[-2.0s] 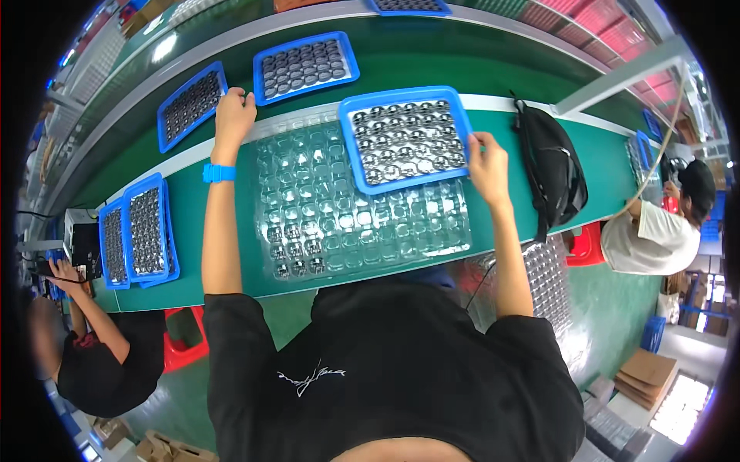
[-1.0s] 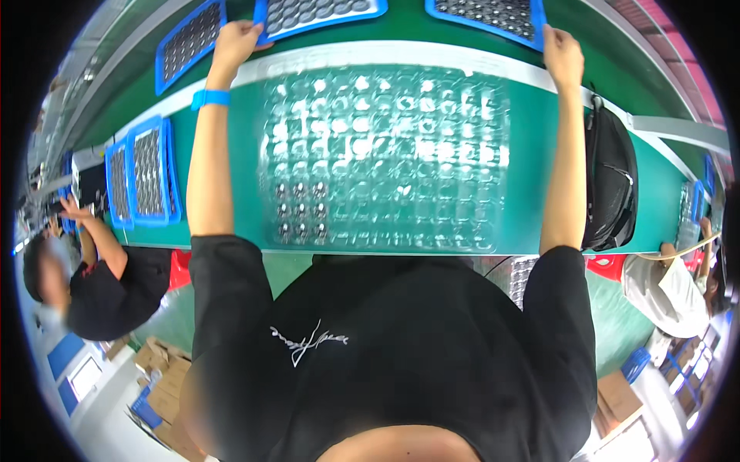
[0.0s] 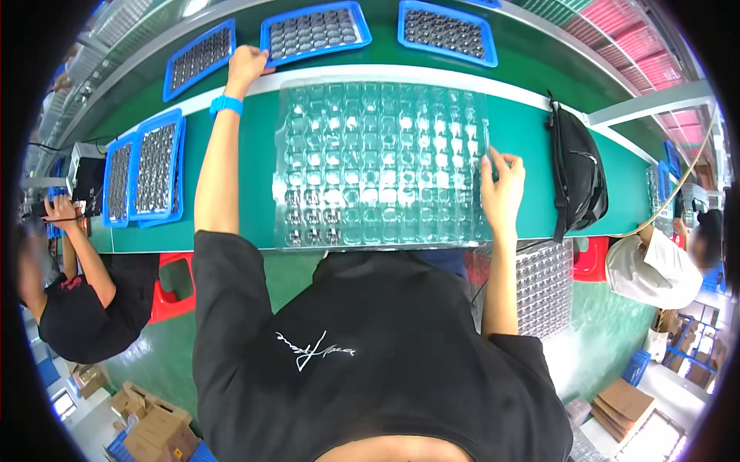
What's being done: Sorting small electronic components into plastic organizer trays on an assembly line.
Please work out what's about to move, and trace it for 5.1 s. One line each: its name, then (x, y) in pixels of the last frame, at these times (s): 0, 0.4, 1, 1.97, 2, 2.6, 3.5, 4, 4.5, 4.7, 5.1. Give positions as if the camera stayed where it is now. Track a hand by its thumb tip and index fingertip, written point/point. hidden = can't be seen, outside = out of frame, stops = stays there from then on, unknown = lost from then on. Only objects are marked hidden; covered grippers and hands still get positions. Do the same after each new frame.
blue tray of grey oval housings: (312, 32) (326, 44) (429, 131) (419, 160) stops
nearly empty clear plastic organizer tray: (382, 162) (382, 163) (375, 177) stops
small black and silver component: (312, 198) (312, 198) hidden (319, 206) (320, 203) (378, 119) stops
small black and silver component: (332, 198) (332, 198) hidden (329, 205) (331, 202) (392, 118) (390, 120) (396, 123) stops
small black and silver component: (312, 217) (312, 217) (312, 217) (312, 217) (312, 217) (312, 217) (312, 217) (311, 221) (326, 175) (377, 140) (381, 134)
small black and silver component: (332, 217) (332, 217) (332, 217) (332, 217) (332, 217) (332, 217) (332, 217) (331, 220) (375, 159) (396, 137) (395, 133)
left hand: (269, 52)/(263, 57) (264, 61)/(261, 63) (356, 148)/(346, 141) (316, 212)/(312, 201) (316, 210)/(311, 202) (382, 117)/(376, 109) (388, 128)/(385, 122) (310, 234)/(306, 219) (321, 182)/(317, 176) (370, 144)/(367, 138) (376, 137)/(373, 131)
right hand: (484, 159)/(491, 149) (484, 157)/(491, 147) (501, 143)/(490, 133) (339, 208)/(341, 198) (340, 204)/(343, 197) (409, 119)/(407, 111) (399, 124)/(396, 115) (340, 227)/(339, 217) (388, 171)/(389, 160) (417, 136)/(414, 127) (411, 133)/(409, 125)

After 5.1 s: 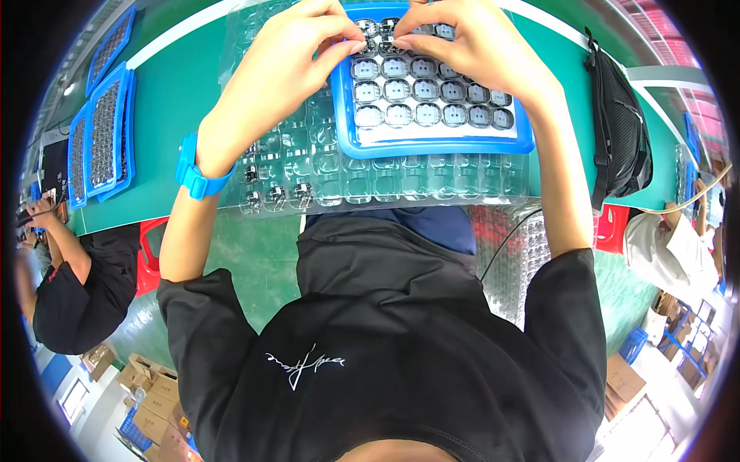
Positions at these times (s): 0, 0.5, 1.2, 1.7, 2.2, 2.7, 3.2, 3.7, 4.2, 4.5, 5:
small black and silver component: (248, 148) (248, 148) (248, 148) (251, 149) (332, 58) (370, 68) (375, 67) (366, 68) stops
small black and silver component: (251, 174) (251, 174) (251, 174) (250, 175) (349, 82) (390, 67) (389, 64) (395, 67) stops
small black and silver component: (276, 195) (276, 195) (276, 195) (276, 195) (276, 195) (276, 195) (276, 195) (279, 192) (322, 135) (377, 95) (374, 92)
small black and silver component: (302, 193) (302, 193) (302, 193) (302, 193) (302, 193) (302, 193) (302, 193) (304, 190) (376, 118) (390, 93) (392, 92)
left hand: (361, 45)/(357, 40) (374, 49)/(372, 41) (281, 75)/(280, 59) (244, 157)/(240, 145) (311, 62)/(310, 51) (369, 68)/(372, 58) (375, 74)/(385, 59) (283, 221)/(279, 202) (306, 145)/(303, 136) (368, 103)/(368, 89) (361, 98)/(362, 89)
right hand: (413, 42)/(411, 32) (410, 50)/(406, 41) (382, 79)/(383, 59) (263, 186)/(263, 166) (366, 99)/(364, 84) (410, 70)/(411, 57) (408, 70)/(410, 61) (317, 217)/(316, 199) (393, 133)/(388, 118) (413, 100)/(406, 85) (413, 100)/(406, 87)

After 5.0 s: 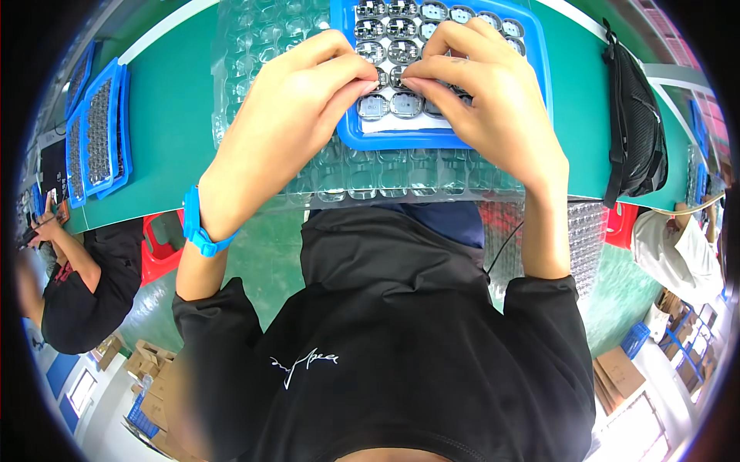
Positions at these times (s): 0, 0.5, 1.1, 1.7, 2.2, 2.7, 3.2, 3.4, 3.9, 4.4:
blue tray of grey oval housings: (439, 65) (439, 65) (439, 65) (439, 65) (439, 65) (439, 65) (439, 65) (439, 65) (445, 26) (438, 4)
nearly empty clear plastic organizer tray: (364, 89) (364, 89) (364, 89) (364, 89) (364, 89) (364, 89) (364, 89) (364, 89) (368, 104) (210, 253)
small black and silver component: (250, 195) (250, 195) (250, 195) (275, 191) (371, 107) (370, 107) (364, 112) (369, 102) hidden hidden
left hand: (365, 85)/(366, 74) (367, 91)/(371, 74) (226, 61)/(226, 55) (222, 75)/(222, 58) (221, 77)/(229, 57) (221, 76)/(228, 58) (217, 79)/(223, 62) (283, 144)/(283, 128) (348, 213)/(365, 191) (198, 417)/(166, 415)
right hand: (422, 87)/(414, 73) (421, 89)/(413, 74) (313, 189)/(309, 166) (296, 192)/(290, 182) (394, 120)/(387, 110) (388, 118)/(381, 109) (378, 119)/(378, 101) (537, 71)/(556, 65) (527, 36)/(535, 40) (513, 13)/(520, 18)

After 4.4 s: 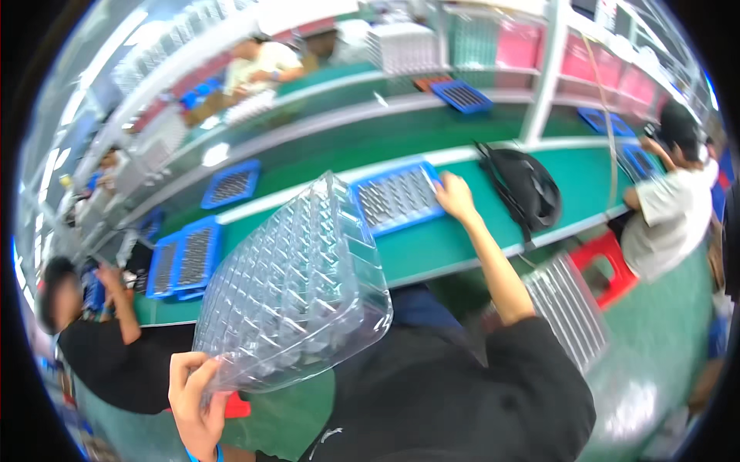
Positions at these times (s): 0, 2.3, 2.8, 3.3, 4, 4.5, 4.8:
nearly empty clear plastic organizer tray: (291, 289) hidden hidden (122, 33) (186, 32) hidden hidden
blue tray of dark oval parts: (461, 96) (446, 103) (404, 103) (372, 102) (386, 106) stops
clear plastic organizer tray full of components: (557, 314) (557, 314) (557, 314) (557, 314) (557, 314) (557, 314) (542, 330)
right hand: (437, 183)/(444, 184) (470, 121)/(471, 126) (428, 110)/(431, 109) (397, 105)/(399, 102) (458, 109)/(462, 109) (594, 237)/(585, 235) (561, 386)/(556, 386)

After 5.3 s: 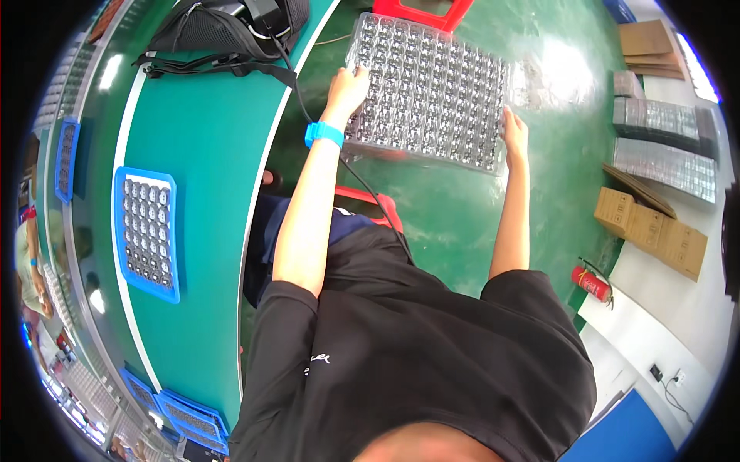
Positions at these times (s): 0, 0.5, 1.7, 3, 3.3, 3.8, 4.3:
blue tray of grey oval housings: (147, 232) (147, 232) (147, 232) (147, 232) (147, 232) (175, 168) (180, 132)
clear plastic organizer tray full of components: (428, 95) (439, 97) (368, 106) (215, 296) (211, 296) (193, 303) (196, 304)
left hand: (362, 67)/(350, 77) (371, 71)/(353, 80) (238, 103)/(236, 88) (287, 357)/(277, 349) (286, 361)/(276, 351) (262, 356)/(260, 340) (266, 398)/(300, 382)
right hand: (504, 107)/(501, 111) (518, 105)/(511, 115) (577, 98)/(557, 83) (128, 306)/(133, 294) (81, 275)/(87, 268) (171, 98)/(184, 87) (188, 64)/(198, 58)

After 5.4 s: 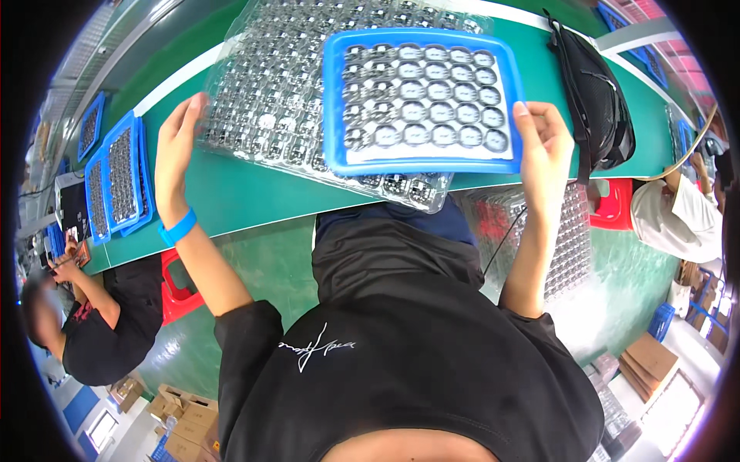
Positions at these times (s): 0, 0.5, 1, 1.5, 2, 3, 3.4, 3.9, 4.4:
blue tray of grey oval housings: (423, 103) (386, 131) (375, 104) stops
clear plastic organizer tray full of components: (335, 92) (335, 116) (330, 98) stops
small black and silver component: hidden hidden hidden outside (351, 147) (347, 142) (343, 148) (343, 148) hidden
small black and silver component: hidden hidden hidden hidden hidden hidden outside outside (351, 51)
small black and silver component: hidden hidden hidden hidden hidden hidden outside outside (368, 49)
left hand: (193, 97)/(195, 93) (198, 162)/(197, 152) (210, 194)/(206, 184) (247, 88)/(250, 81) (223, 133)/(231, 127) (236, 95)/(242, 86) outside outside (343, 52)/(344, 41)
right hand: (521, 102)/(518, 106) (480, 138)/(483, 152) (465, 84)/(474, 103) outside (370, 151)/(361, 140) (356, 152)/(349, 143) outside outside (385, 45)/(377, 37)

